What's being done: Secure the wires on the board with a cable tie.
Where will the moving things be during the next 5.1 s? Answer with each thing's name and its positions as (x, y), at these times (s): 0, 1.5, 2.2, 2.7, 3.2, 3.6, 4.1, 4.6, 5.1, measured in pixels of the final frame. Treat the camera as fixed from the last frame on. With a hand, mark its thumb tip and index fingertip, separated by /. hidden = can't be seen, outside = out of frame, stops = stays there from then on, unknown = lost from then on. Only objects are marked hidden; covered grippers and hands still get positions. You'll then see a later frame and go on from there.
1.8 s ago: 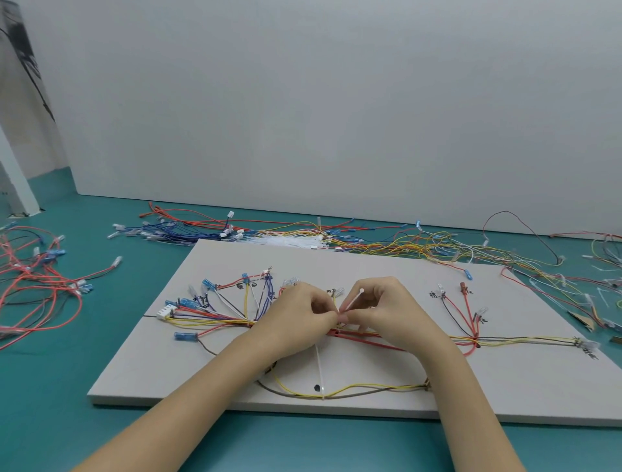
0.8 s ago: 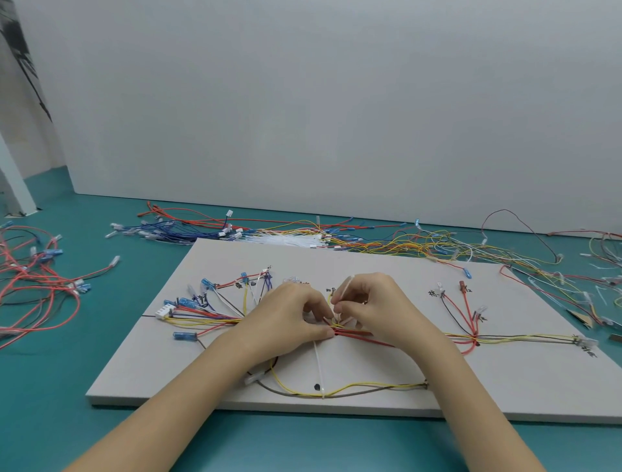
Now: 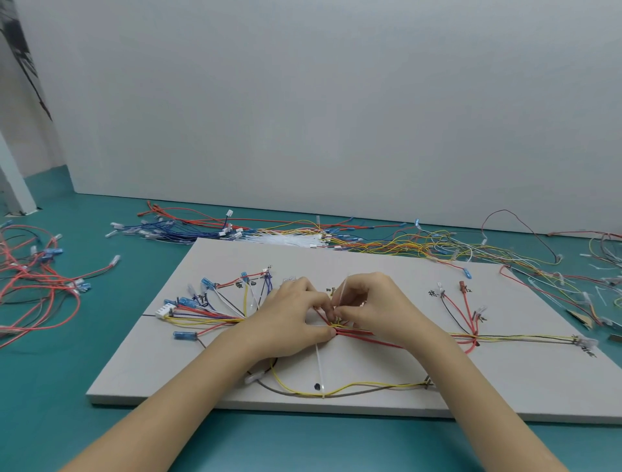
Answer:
white cable tie: (340, 298) (333, 308) (329, 310) (331, 311) (336, 306) (338, 313) (333, 312) (326, 315) (333, 313)
left hand: (339, 328)/(335, 320) (330, 324)/(328, 321) (328, 317)/(327, 317) (330, 338)/(342, 332) (341, 326)/(334, 329) (341, 307)/(335, 314) (332, 312)/(336, 312) (323, 316)/(326, 311) (334, 318)/(337, 314)
right hand: (341, 312)/(335, 308) (335, 292)/(331, 312) (331, 300)/(326, 306) (332, 294)/(331, 310) (339, 290)/(328, 297) (339, 295)/(329, 302) (340, 293)/(336, 292) (337, 309)/(336, 304) (327, 307)/(328, 304)

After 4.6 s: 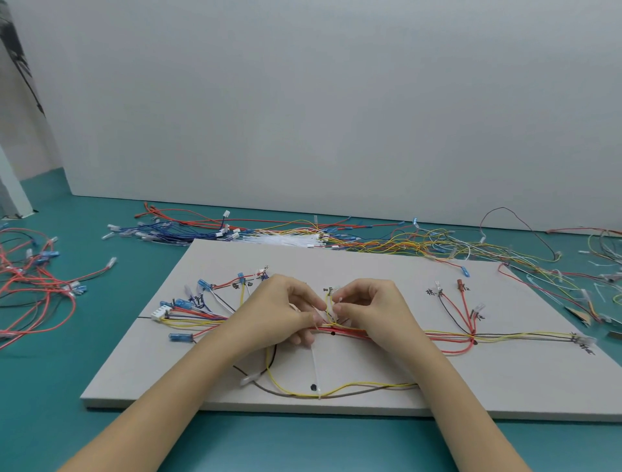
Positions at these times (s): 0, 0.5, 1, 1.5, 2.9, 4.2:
left hand: (320, 316)/(324, 311) (331, 318)/(334, 314) (327, 306)/(309, 298) (326, 309)/(303, 302) (335, 328)/(333, 311) (319, 247)/(315, 257)
right hand: (335, 309)/(333, 304) (324, 307)/(325, 304) (332, 297)/(325, 307) (331, 299)/(329, 307) (330, 321)/(332, 321) (368, 265)/(356, 270)

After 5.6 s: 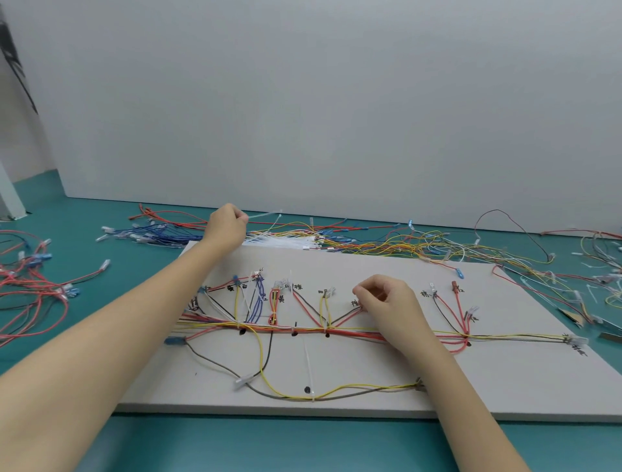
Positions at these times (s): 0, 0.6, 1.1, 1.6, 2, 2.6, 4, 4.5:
white board with wire harness: (348, 334) (344, 332) (345, 332) (287, 331) (279, 330) stops
white cable tie: (260, 215) (332, 253) (336, 253) (281, 253) (303, 238) (333, 260) (322, 312) (323, 314)
left hand: (240, 215)/(241, 220) (328, 270)/(329, 273) (333, 275)/(335, 276) (280, 265)/(278, 271) (286, 235)/(286, 243) (320, 279)/(320, 281) (333, 354)/(324, 340) (320, 292)/(325, 306)
right hand: (358, 287)/(352, 294) (357, 291)/(368, 297) (357, 296)/(373, 311) (301, 292)/(314, 308) (322, 252)/(321, 247) (352, 253)/(345, 254) (321, 304)/(317, 295) (330, 307)/(323, 308)

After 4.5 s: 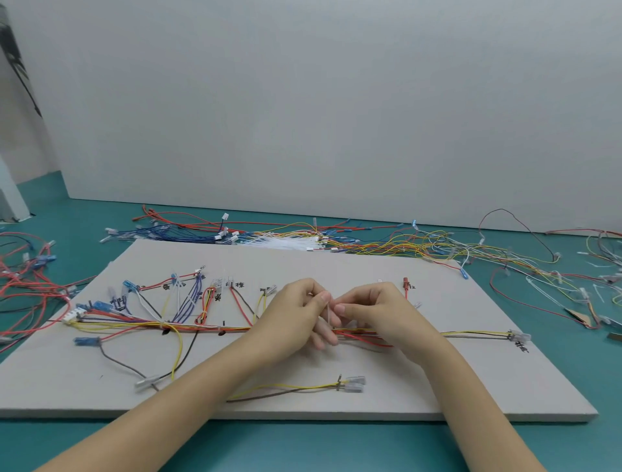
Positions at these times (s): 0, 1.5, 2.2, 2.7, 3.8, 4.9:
white cable tie: (328, 315) (329, 316) (322, 310) (324, 312) (340, 320) (330, 314)
left hand: (326, 293)/(330, 307) (325, 324)/(315, 311) (330, 317)/(324, 310) (329, 318)/(322, 311) (342, 319)/(339, 323) (264, 238)/(250, 249)
right hand: (336, 308)/(329, 309) (332, 307)/(327, 312) (333, 308)/(325, 313) (334, 306)/(326, 311) (335, 304)/(328, 287) (359, 285)/(345, 284)

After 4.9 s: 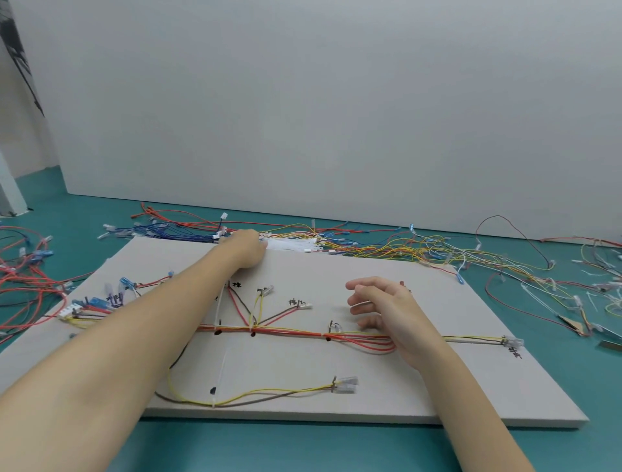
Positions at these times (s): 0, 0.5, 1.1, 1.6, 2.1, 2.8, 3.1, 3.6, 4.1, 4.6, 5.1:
white cable tie: hidden (259, 223) (360, 259) (411, 273) (402, 301) (393, 317) (398, 315) (404, 314) hidden hidden hidden
left hand: (263, 239)/(249, 249) (249, 237)/(253, 236) (357, 295)/(360, 284) (395, 363)/(386, 336) (386, 331)/(380, 330) (372, 328)/(379, 319) (377, 337)/(403, 339) (415, 372)/(406, 357) (411, 349)/(402, 355) (379, 352)/(383, 364) (394, 345)/(390, 342)
right hand: (356, 288)/(343, 287) (357, 290)/(343, 288) (376, 257)/(368, 257) (416, 258)/(413, 262) (403, 289)/(395, 278) (392, 312)/(390, 309) stops

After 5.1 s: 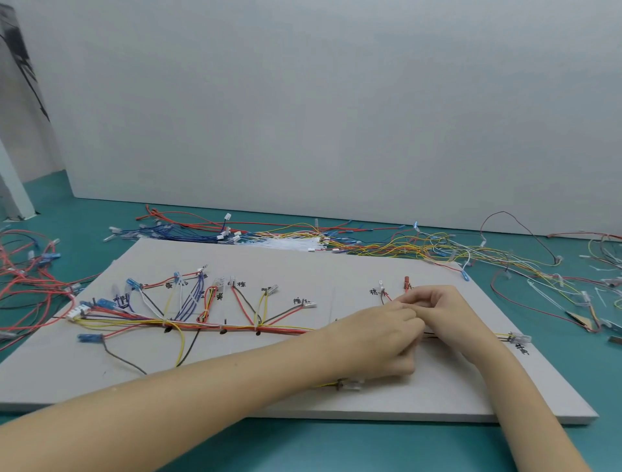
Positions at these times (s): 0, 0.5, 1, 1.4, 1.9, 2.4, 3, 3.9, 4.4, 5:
white cable tie: hidden (402, 304) (405, 306) (401, 309) (399, 313) (394, 315) (394, 305) stops
left hand: (398, 342)/(395, 339) (406, 335)/(402, 324) (403, 321)/(405, 331) (409, 316)/(408, 324) (398, 343)/(400, 331) (368, 333)/(383, 327) (401, 314)/(393, 298) (398, 321)/(387, 304) (402, 323)/(389, 308) (398, 318)/(387, 310)
right hand: (398, 311)/(392, 308) (398, 297)/(397, 299) (400, 300)/(395, 300) (400, 303)/(398, 307) (401, 299)/(402, 300) (394, 306)/(391, 310) (401, 304)/(397, 308) (401, 304)/(393, 308) (401, 303)/(396, 313) (400, 312)/(397, 317)

